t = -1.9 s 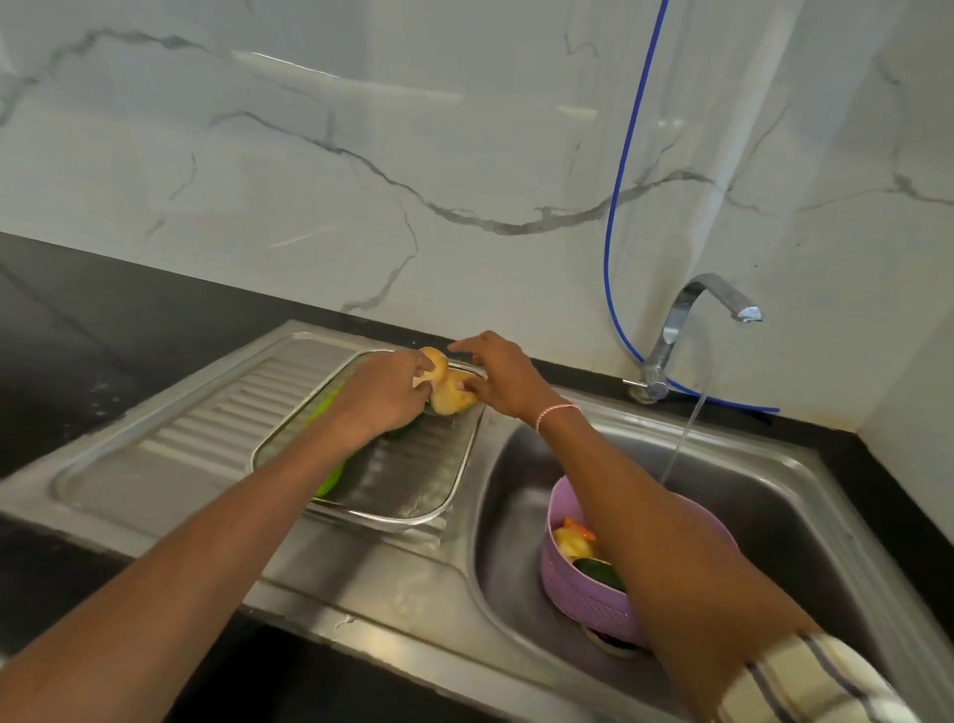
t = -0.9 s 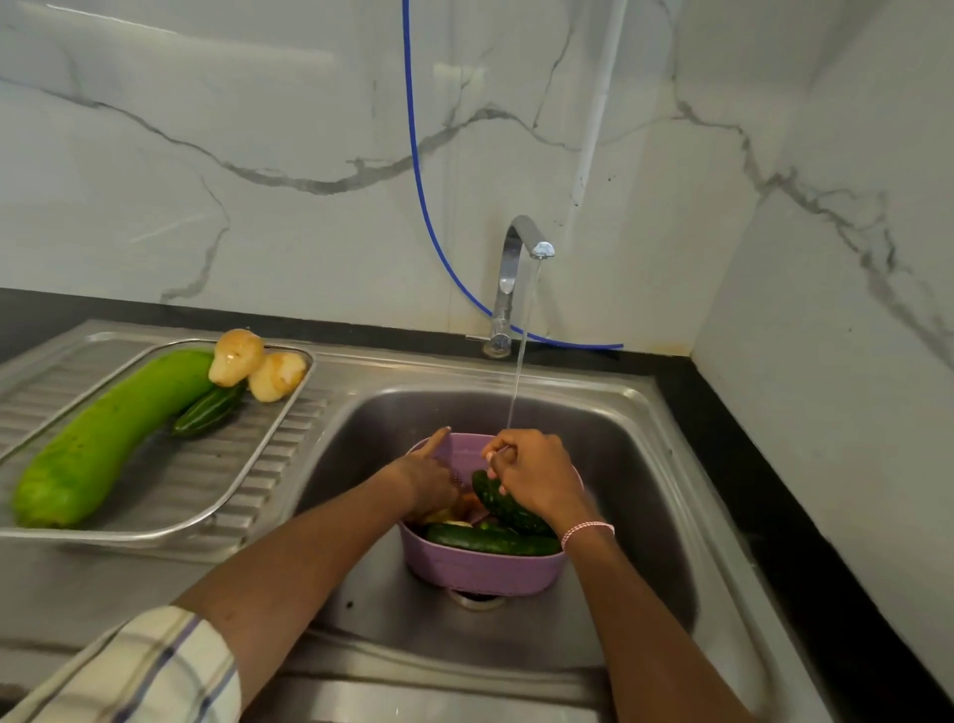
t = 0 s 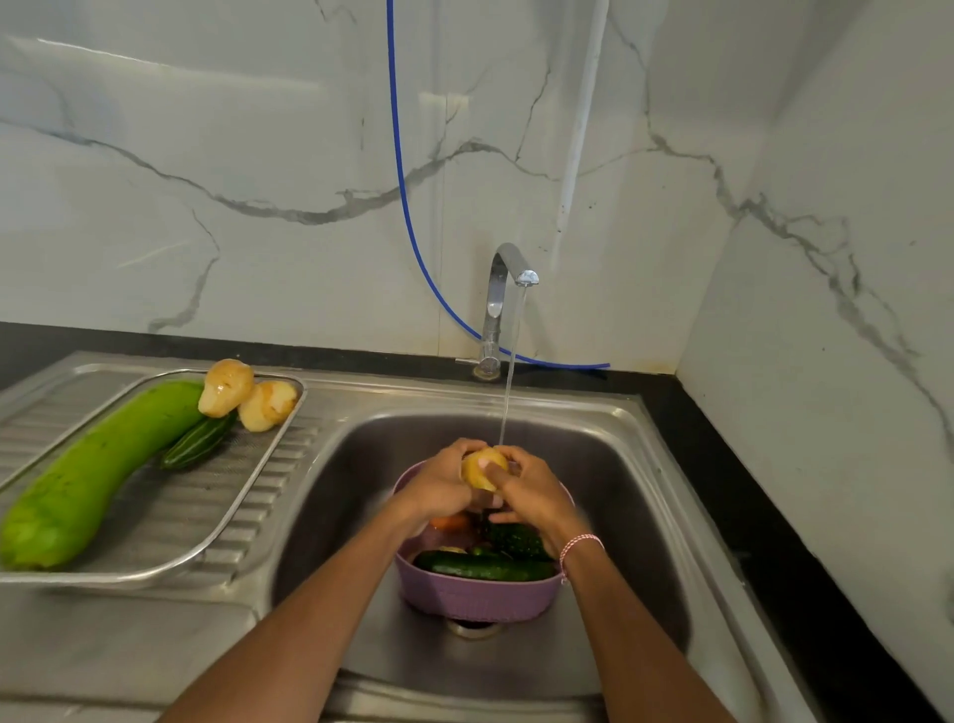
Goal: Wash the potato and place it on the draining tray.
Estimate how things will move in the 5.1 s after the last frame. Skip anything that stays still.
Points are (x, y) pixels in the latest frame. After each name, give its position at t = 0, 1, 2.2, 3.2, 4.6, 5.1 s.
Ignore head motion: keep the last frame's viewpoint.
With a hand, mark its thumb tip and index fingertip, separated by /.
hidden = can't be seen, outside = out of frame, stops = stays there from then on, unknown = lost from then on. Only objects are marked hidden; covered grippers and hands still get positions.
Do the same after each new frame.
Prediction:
round yellow potato: (483, 468) (496, 464) (502, 464) (503, 451) (496, 461) (492, 441)
left hand: (501, 505)/(493, 449) (491, 438)/(507, 430) (501, 440)/(506, 427) (512, 449)/(508, 423) (501, 454)/(506, 440) (493, 458)/(497, 435)
right hand: (484, 462)/(485, 452) (495, 435)/(489, 432) (509, 432)/(495, 432) (514, 425)/(498, 428) (505, 443)/(493, 442) (486, 446)/(498, 418)

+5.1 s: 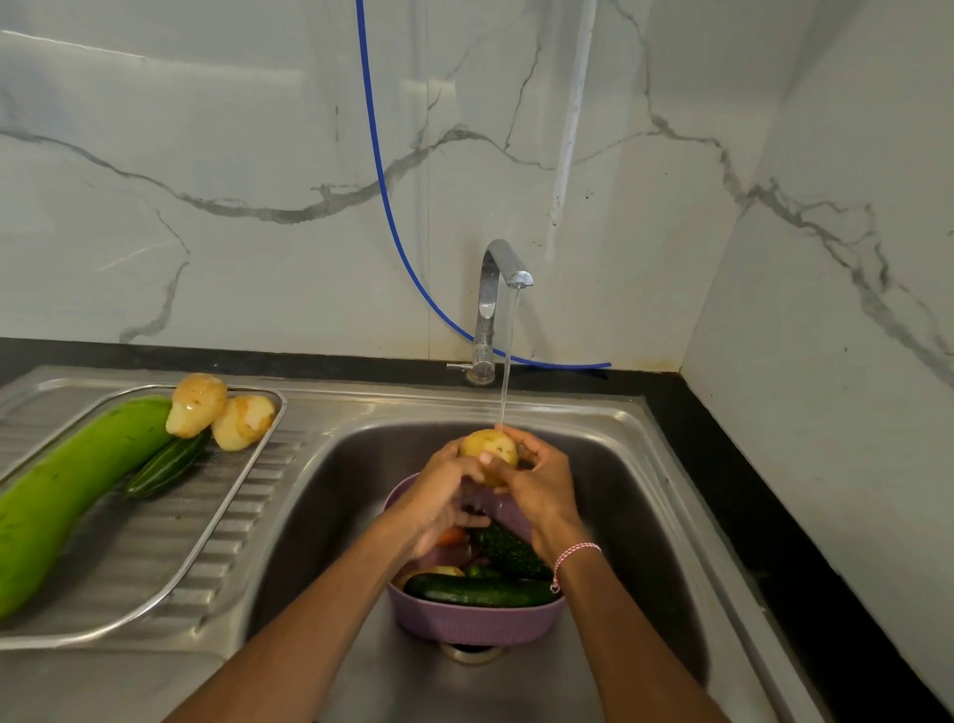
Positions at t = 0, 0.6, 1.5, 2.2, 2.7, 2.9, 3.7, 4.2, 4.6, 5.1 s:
round yellow potato: (487, 453) (490, 452) (488, 449) (503, 457) (505, 473) (501, 459) (501, 461) (497, 461) stops
left hand: (488, 473)/(492, 447) (489, 455)/(473, 446) (492, 458)/(483, 424) (508, 481)/(496, 432) (507, 507)/(506, 432) (498, 493)/(491, 430) (494, 494)/(490, 432) (492, 494)/(488, 429) (488, 496)/(489, 434) (485, 488)/(482, 432)
right hand: (481, 459)/(493, 428) (487, 441)/(506, 418) (497, 440)/(491, 428) (482, 454)/(487, 447) (507, 441)/(496, 456) (494, 443)/(486, 442) (484, 449)/(496, 440) (484, 447)/(495, 441) (511, 441)/(496, 443) (498, 446)/(494, 437)

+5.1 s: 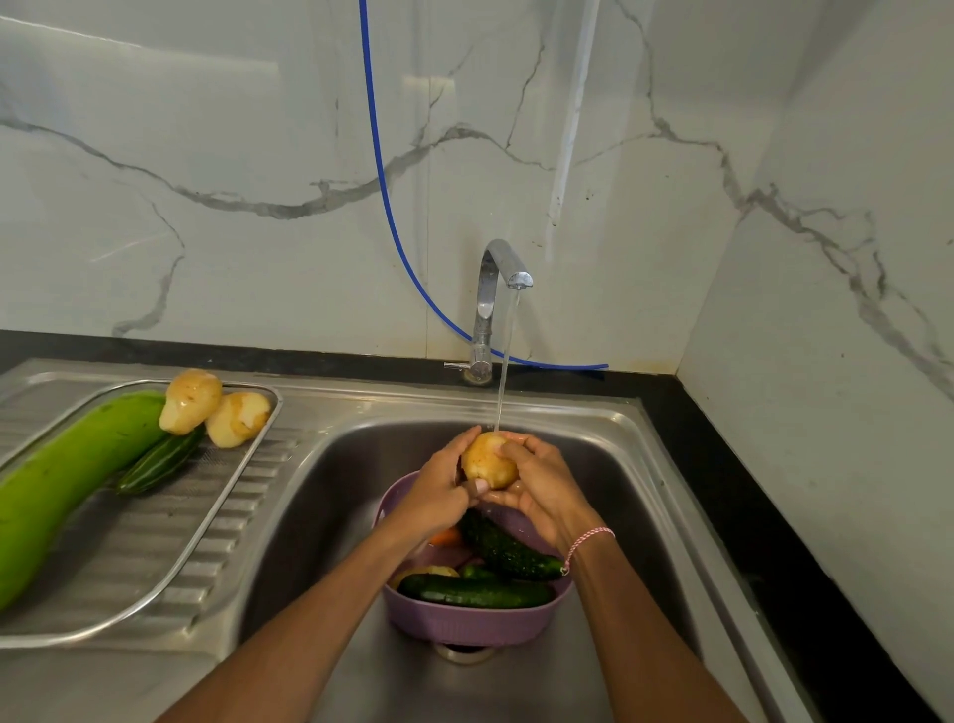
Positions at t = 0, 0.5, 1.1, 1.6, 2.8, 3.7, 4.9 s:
left hand: (481, 488)/(479, 432) (487, 483)/(479, 431) (505, 488)/(488, 439) (485, 459)/(475, 433) (469, 453)/(478, 440) (478, 448)/(489, 437) (484, 453)/(486, 428)

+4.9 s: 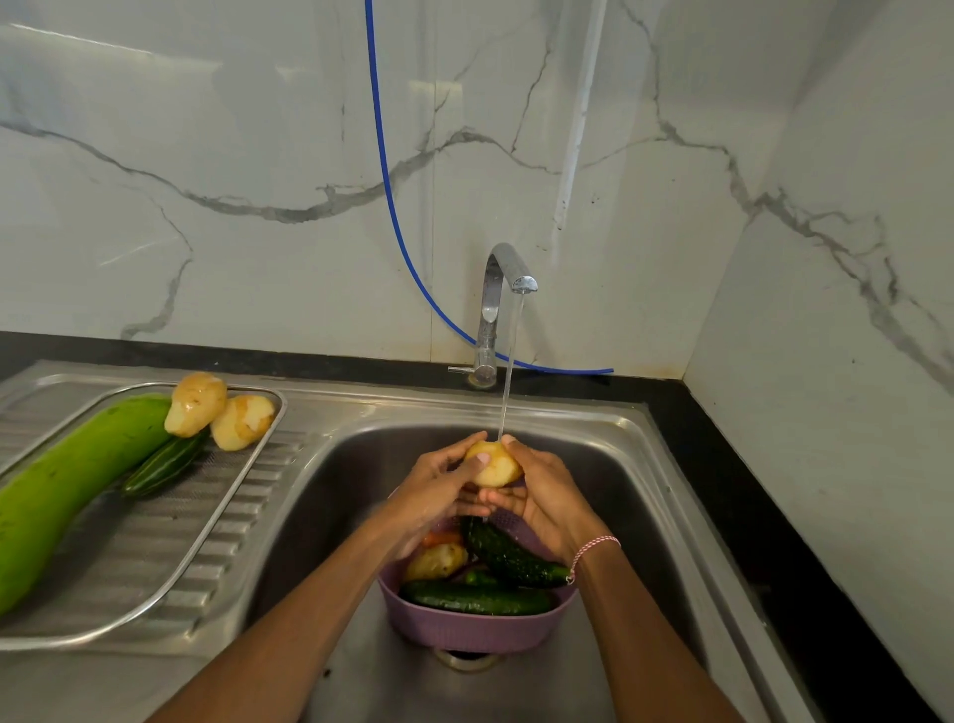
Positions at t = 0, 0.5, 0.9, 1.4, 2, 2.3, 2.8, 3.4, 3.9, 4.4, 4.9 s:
round yellow potato: (493, 464) (501, 455) (509, 451) (493, 485) (485, 495) (479, 479) (472, 418) (457, 451) (227, 420) (210, 460) (209, 460)
left hand: (488, 458)/(490, 433) (478, 457)/(485, 424) (480, 465)/(491, 422) (459, 470)/(485, 455) (465, 503)/(467, 482) (448, 506)/(464, 475) (421, 448)/(436, 405) (357, 448)/(380, 418) (179, 423)/(205, 431) (175, 464)/(199, 460) (260, 410)/(280, 398)
right hand: (501, 441)/(485, 449) (499, 438)/(489, 445) (500, 438)/(498, 439) (470, 470)/(488, 475) (459, 524)/(478, 479) (461, 521)/(464, 453) (448, 454)/(475, 373) (437, 455)/(471, 413) (208, 414)/(240, 411) (184, 444)/(231, 424) (367, 426)/(363, 442)

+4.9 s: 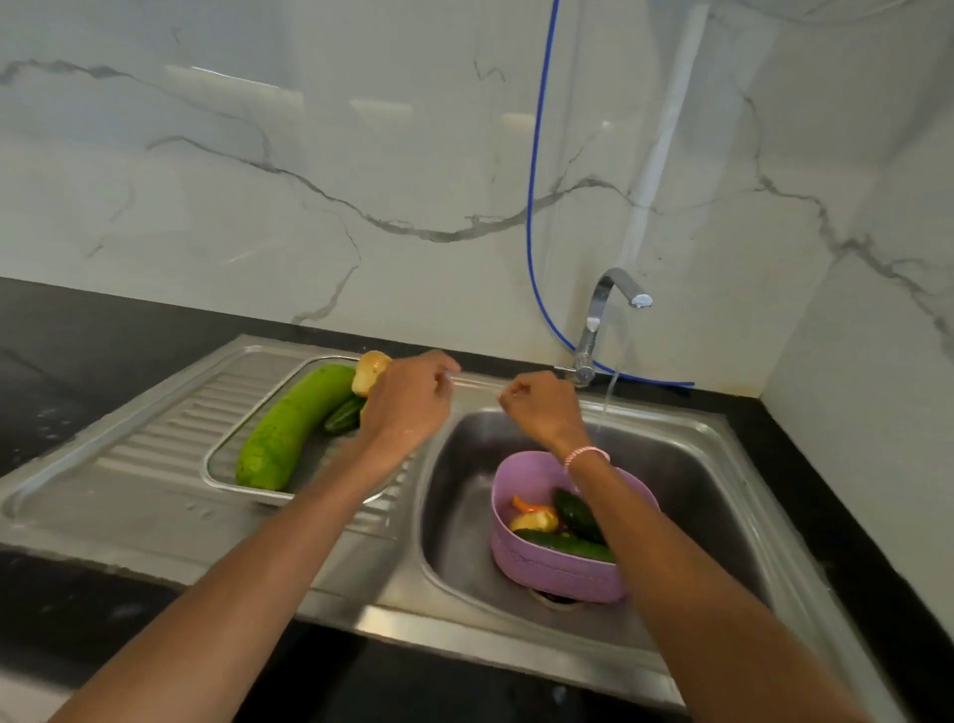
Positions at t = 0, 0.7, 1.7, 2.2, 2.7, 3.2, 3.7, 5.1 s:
oval yellow potato: (534, 522) (547, 518) (569, 452) (589, 457) (586, 449) (584, 451) (582, 450) (596, 452)
left hand: (443, 376)/(453, 370) (537, 509)/(525, 510) (564, 464)/(562, 439) (589, 456)/(584, 442) (580, 437)/(586, 431) (573, 438)/(582, 425) (583, 445)/(583, 427) (603, 472)/(600, 446)
right hand: (506, 400)/(502, 412) (607, 481)/(604, 494) (612, 477)/(597, 466) (589, 447)/(583, 444) (595, 435)/(588, 432) (579, 448)/(575, 434) (594, 436)/(583, 434) (584, 434)/(595, 434)

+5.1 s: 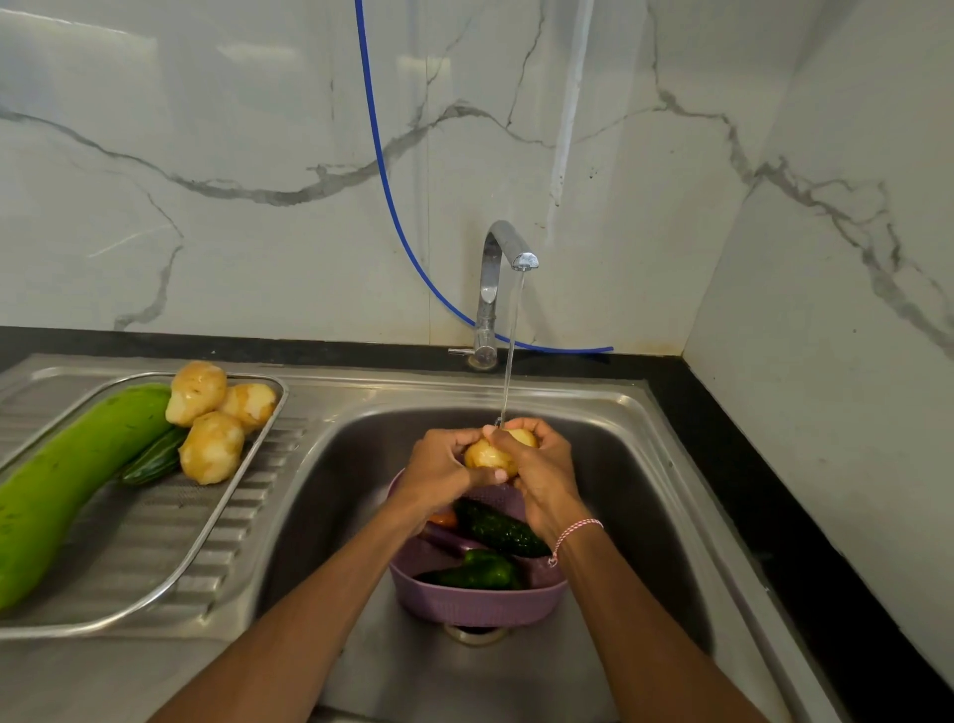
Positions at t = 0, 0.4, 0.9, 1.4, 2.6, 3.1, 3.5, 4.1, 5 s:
oval yellow potato: (499, 452) (488, 443) (489, 448) (489, 444) (493, 446) (492, 433) (502, 446) (506, 441) (506, 435)
left hand: (508, 477)/(504, 443) (484, 445)/(483, 430) (483, 451)/(483, 430) (471, 441)/(484, 426) (481, 431)/(485, 433) (471, 420)/(479, 433) (498, 448)/(508, 447) (497, 449)/(507, 455) (480, 431)/(498, 428)
right hand: (484, 432)/(499, 428) (496, 434)/(491, 415) (508, 428)/(491, 418) (509, 430)/(490, 421) (502, 418)/(497, 422) (481, 436)/(485, 423) (518, 408)/(503, 437) (520, 412)/(510, 419) (502, 413)/(506, 416)

